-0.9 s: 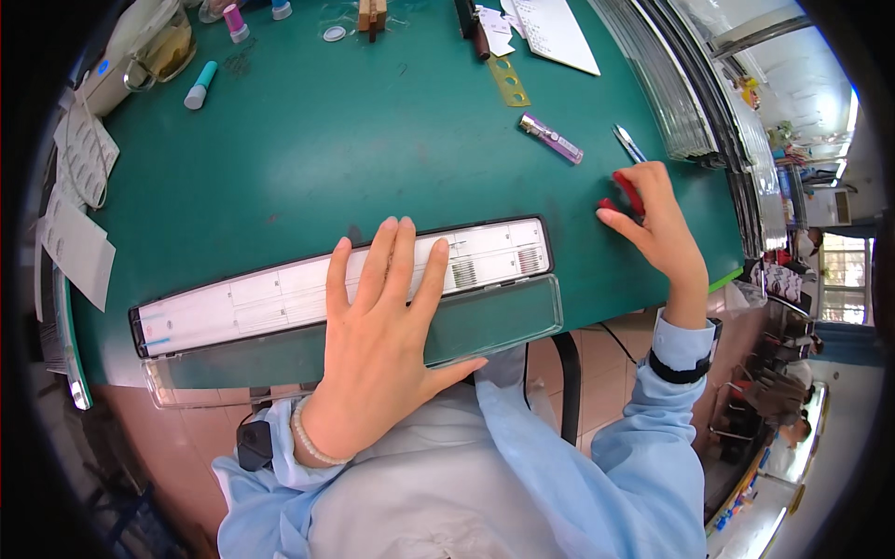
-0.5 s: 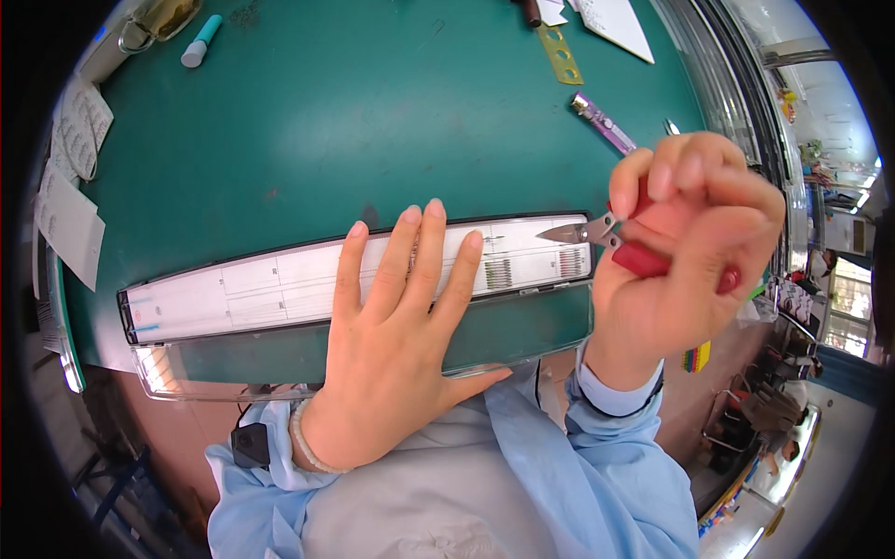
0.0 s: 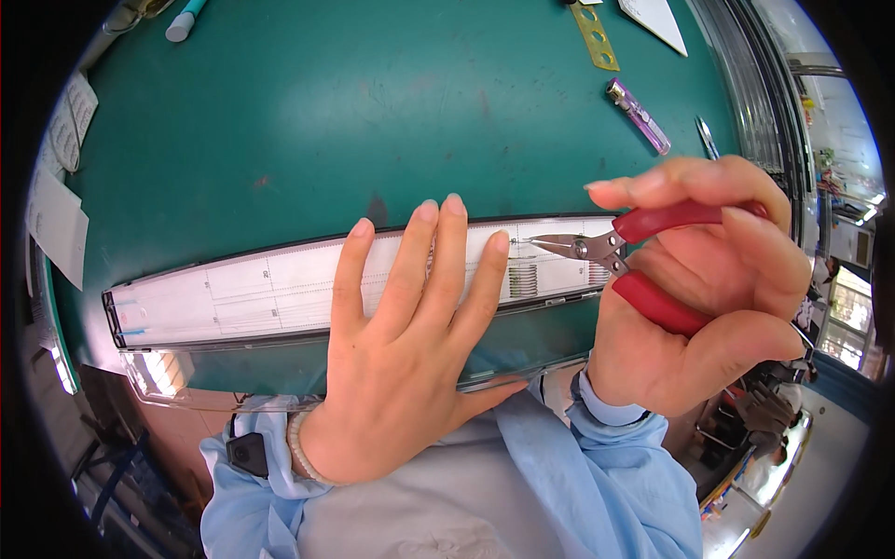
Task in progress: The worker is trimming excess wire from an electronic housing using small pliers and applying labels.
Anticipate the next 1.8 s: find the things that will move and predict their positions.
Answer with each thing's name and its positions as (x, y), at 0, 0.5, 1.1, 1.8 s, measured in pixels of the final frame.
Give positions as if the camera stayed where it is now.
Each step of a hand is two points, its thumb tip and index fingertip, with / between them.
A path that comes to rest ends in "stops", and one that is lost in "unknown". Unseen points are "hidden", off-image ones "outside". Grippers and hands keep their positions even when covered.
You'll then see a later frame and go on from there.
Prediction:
right hand: (791, 382)/(748, 201) (796, 392)/(750, 235) (809, 435)/(774, 227) (798, 381)/(753, 234)

